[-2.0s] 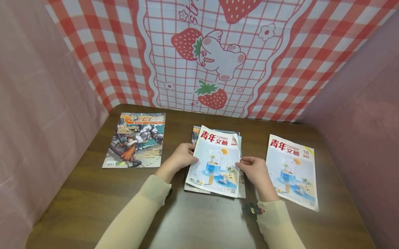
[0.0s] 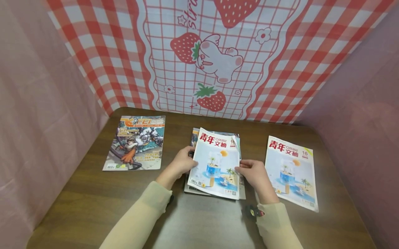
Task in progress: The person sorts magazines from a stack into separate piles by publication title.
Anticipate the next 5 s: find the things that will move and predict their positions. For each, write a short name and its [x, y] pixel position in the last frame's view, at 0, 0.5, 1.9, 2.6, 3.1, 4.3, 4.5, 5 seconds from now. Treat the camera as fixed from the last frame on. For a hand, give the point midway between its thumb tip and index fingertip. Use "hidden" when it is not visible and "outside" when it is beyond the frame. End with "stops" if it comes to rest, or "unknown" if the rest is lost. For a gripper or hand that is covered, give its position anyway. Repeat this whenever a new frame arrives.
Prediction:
white magazine with red title and popsicle cover: [216, 163] [218, 158] [240, 153] [258, 158] [269, 161] [289, 168] [291, 170] [292, 170]
left hand: [200, 156] [202, 151] [221, 147] [238, 149] [249, 150] [265, 157] [267, 158] [270, 159]
right hand: [241, 164] [242, 164] [266, 159] [284, 163] [295, 166] [314, 174] [318, 175] [320, 176]

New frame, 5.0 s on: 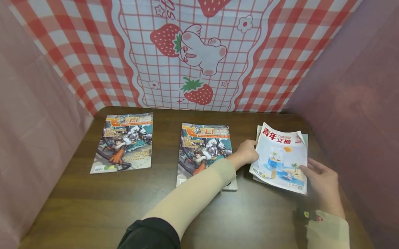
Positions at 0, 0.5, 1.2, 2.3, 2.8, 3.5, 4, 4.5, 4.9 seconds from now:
left hand: [259, 148] [261, 153] [258, 156] [230, 142] [203, 142] [182, 149] [182, 148] [184, 150] [185, 150]
right hand: [307, 161] [309, 164] [310, 166] [289, 153] [261, 151] [239, 155] [238, 152] [236, 155] [234, 155]

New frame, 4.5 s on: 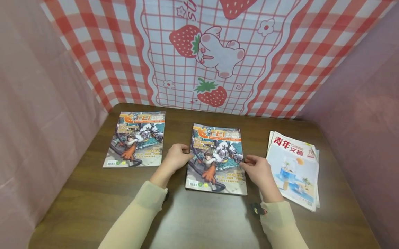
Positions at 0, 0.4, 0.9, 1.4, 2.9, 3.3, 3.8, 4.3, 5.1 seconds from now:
comic-cover magazine with orange title: [217, 158] [217, 158] [218, 157] [219, 158] [215, 150] [209, 146] [194, 143] [181, 140] [155, 140]
left hand: [194, 151] [196, 151] [196, 150] [198, 152] [194, 144] [187, 142] [171, 141] [157, 139] [135, 138]
right hand: [247, 159] [245, 160] [246, 159] [245, 160] [243, 155] [238, 152] [225, 146] [211, 141] [185, 137]

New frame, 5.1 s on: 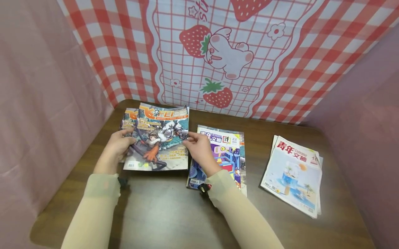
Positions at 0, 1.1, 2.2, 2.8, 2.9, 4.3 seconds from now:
comic-cover magazine with orange title: [159, 137] [147, 134] stops
left hand: [139, 134] [130, 131] [125, 133] [136, 130] [139, 130] [176, 144]
right hand: [189, 137] [176, 132] [175, 138] [180, 135] [180, 135] [225, 145]

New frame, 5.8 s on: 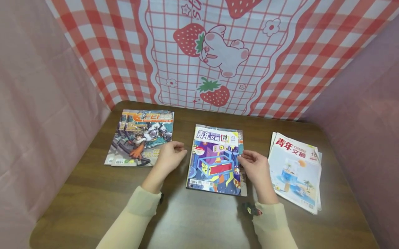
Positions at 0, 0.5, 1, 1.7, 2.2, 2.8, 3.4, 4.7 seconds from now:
left hand: [189, 148] [195, 147] [196, 145] [196, 134] [196, 133] [201, 131] stops
right hand: [244, 154] [243, 154] [243, 156] [243, 170] [241, 177] [238, 177] [237, 178] [235, 177]

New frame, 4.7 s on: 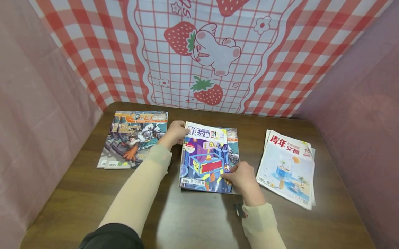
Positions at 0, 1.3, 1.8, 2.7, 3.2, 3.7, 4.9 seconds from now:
purple illustrated magazine: [205, 156] [195, 157] [182, 164] [159, 187] [149, 201] [146, 211] [144, 215]
left hand: [194, 130] [180, 130] [167, 135] [147, 156] [137, 169] [133, 178] [129, 182]
right hand: [230, 176] [222, 175] [209, 182] [191, 207] [182, 219] [179, 230] [177, 237]

